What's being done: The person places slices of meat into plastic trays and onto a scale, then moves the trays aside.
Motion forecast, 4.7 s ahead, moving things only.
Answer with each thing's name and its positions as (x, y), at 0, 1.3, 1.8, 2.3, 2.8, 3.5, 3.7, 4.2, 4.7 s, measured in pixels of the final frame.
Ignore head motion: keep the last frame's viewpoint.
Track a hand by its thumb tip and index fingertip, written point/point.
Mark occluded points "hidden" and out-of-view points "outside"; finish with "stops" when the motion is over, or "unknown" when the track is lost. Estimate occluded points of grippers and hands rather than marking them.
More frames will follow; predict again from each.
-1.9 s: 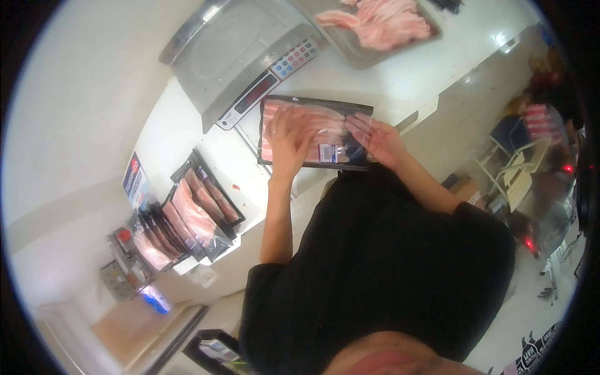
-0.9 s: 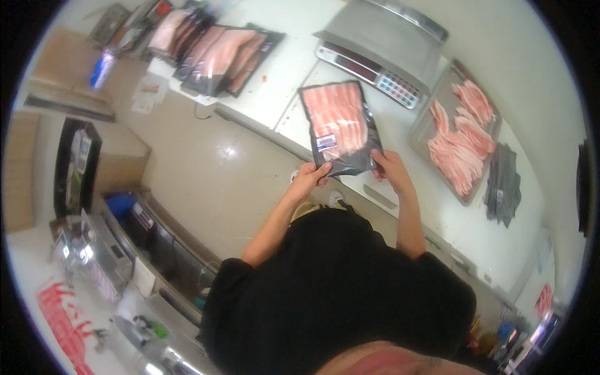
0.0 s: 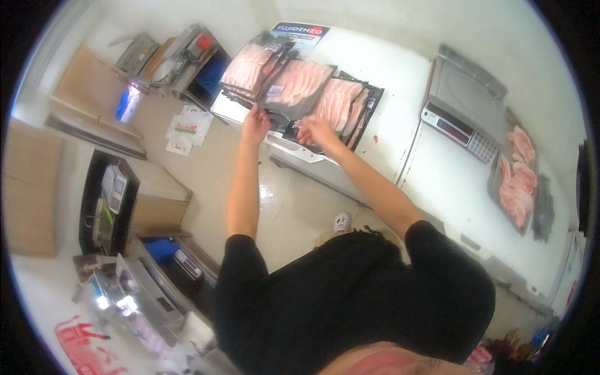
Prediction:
black plastic pouch packed with meat: (296, 94) hidden hidden hidden (388, 107) stops
black plastic pouch with label: hidden (546, 225) (551, 220) (545, 206) (450, 196) (455, 187) stops
metal tray of sliced meat: (516, 171) (516, 171) (517, 181) (520, 180) (527, 181) stops
left hand: (256, 103)/(260, 107) (452, 196)/(448, 202) (474, 183)/(472, 185) (476, 181)/(474, 183) (426, 173)/(437, 169) (348, 151)/(347, 142) (392, 186)/(390, 181) (452, 227)/(453, 223) (463, 229)/(462, 224)
right hand: (302, 118)/(298, 126) (536, 247)/(543, 241) (546, 234)/(548, 231) (537, 233)/(541, 226) (457, 248)/(455, 242) (456, 235)/(455, 224) (492, 206)/(494, 198) (497, 155)/(502, 156) (501, 156)/(506, 150)

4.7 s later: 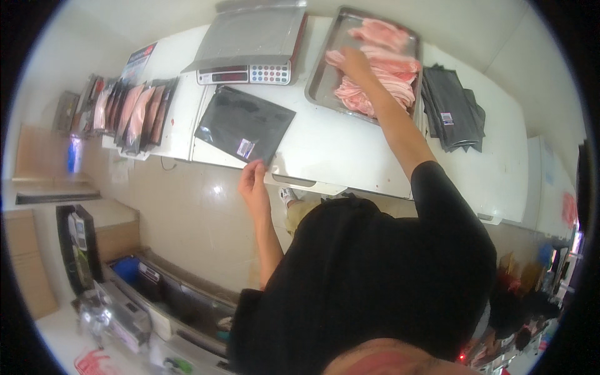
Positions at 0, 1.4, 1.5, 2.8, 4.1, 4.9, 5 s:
black plastic pouch with label: (245, 126) (245, 126) (245, 126) (262, 126) (264, 131) (263, 136) (265, 137)
short pink meat slice: hidden (345, 84) (341, 93) (243, 125) (235, 126) (231, 129) (231, 129)
left hand: (260, 166)/(261, 161) (280, 161)/(277, 156) (278, 160)/(275, 155) (268, 153)/(265, 153) (247, 132)/(247, 130) (223, 119)/(220, 116) (218, 118)/(217, 117)
right hand: (333, 62)/(341, 53) (342, 92)/(342, 77) (339, 100)/(338, 83) (237, 129)/(232, 124) (246, 135)/(242, 128) (362, 98)/(366, 85) (352, 92)/(351, 77)

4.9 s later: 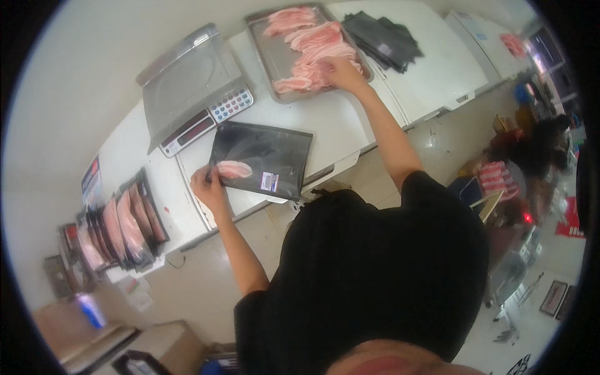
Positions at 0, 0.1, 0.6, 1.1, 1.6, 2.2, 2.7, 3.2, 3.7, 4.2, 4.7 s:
pink meat slice: (293, 84) (293, 84) (293, 80) (335, 158) (227, 163) (231, 161) stops
left hand: (214, 168)/(209, 168) (210, 170)/(207, 170) (307, 176)/(299, 169) (290, 166)/(288, 163) (287, 182)/(281, 178) (241, 187)/(240, 187) (256, 188)/(254, 189) (305, 175)/(304, 178) (308, 171)/(308, 174) (311, 172)/(310, 176) (304, 172)/(302, 174)
right hand: (322, 75)/(317, 64) (309, 77)/(300, 65) (295, 84)/(289, 73) (338, 153)/(321, 151) (232, 166)/(220, 156) (238, 174)/(223, 169) (346, 87)/(343, 82) (339, 83)/(336, 77) (338, 84)/(335, 80) (337, 78)/(330, 69) (338, 86)/(327, 77)

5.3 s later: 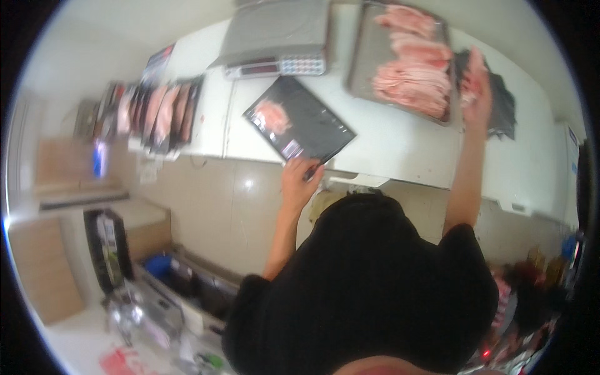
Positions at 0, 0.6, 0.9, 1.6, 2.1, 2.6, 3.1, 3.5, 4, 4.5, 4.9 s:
pink meat slice: (472, 77) (328, 165) (287, 109) (279, 111) stops
pink meat slice: hidden hidden hidden hidden hidden hidden hidden (413, 78) (403, 83) (400, 75) (415, 76)
left hand: (319, 169)/(315, 165) (314, 152)/(313, 135) (312, 157)/(309, 140) (243, 138)/(241, 132) (243, 136)/(242, 133) (235, 133)/(235, 133) (243, 138)/(243, 136) (287, 147)/(286, 144) (399, 139)/(403, 132) (429, 122)/(426, 103) (426, 117)/(424, 95)
right hand: (473, 72)/(464, 59) (320, 164)/(316, 151) (278, 117)/(279, 101) (270, 126)/(264, 112) (426, 105)/(429, 94) (419, 98)/(430, 89) (412, 94)/(419, 87) (417, 84)/(424, 79) (405, 83)/(413, 74) (406, 79)/(413, 76) (420, 75)/(423, 76)

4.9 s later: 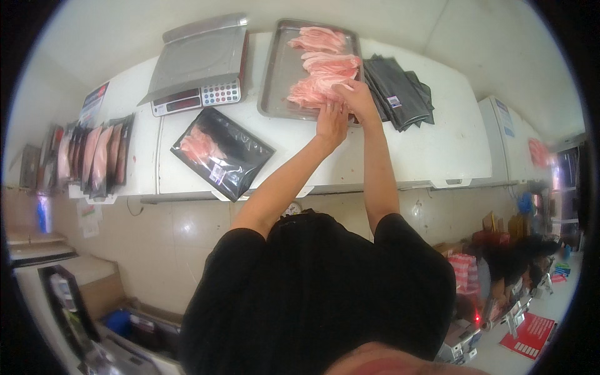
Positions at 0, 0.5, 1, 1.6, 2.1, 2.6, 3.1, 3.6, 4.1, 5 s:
pink meat slice: (330, 88) (343, 124) (238, 158) (210, 132) (218, 131) (214, 132) stops
long streaky meat slice: hidden hidden hidden hidden hidden (319, 97) (331, 93) (293, 157) (281, 167) (232, 140)
left hand: (345, 125)/(342, 105) (293, 166)/(288, 153) (245, 173)/(241, 176) (217, 199)/(214, 201) (217, 188)/(214, 191) (215, 179)/(213, 186) (250, 194)/(249, 200) (287, 159)/(275, 138) (264, 158)/(257, 147) (250, 175)/(246, 176)
right hand: (335, 86)/(338, 88) (351, 132)/(347, 119) (253, 166)/(243, 153) (208, 155)/(206, 130) (227, 163)/(222, 142) (327, 104)/(328, 95) (326, 92)/(326, 92) (307, 176)/(313, 164) (306, 172)/(276, 155) (234, 147)/(230, 128)

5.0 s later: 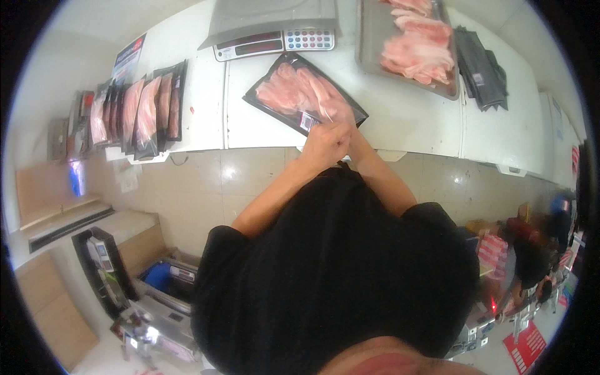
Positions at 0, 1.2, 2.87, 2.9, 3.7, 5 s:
long streaky meat slice: (317, 92) (298, 81) (315, 84) stops
long streaky meat slice: hidden hidden (399, 58) (399, 58) (396, 61) (435, 34)
left hand: (346, 135)/(342, 136) (260, 119)/(255, 121) (309, 152)/(308, 160) (309, 152)/(308, 160) (327, 151)/(326, 156) (334, 140)/(331, 147)
right hand: (324, 102)/(315, 80) (292, 102)/(281, 73) (409, 71)/(405, 61) (408, 70)/(404, 61) (384, 67)/(387, 60) (438, 33)/(432, 23)

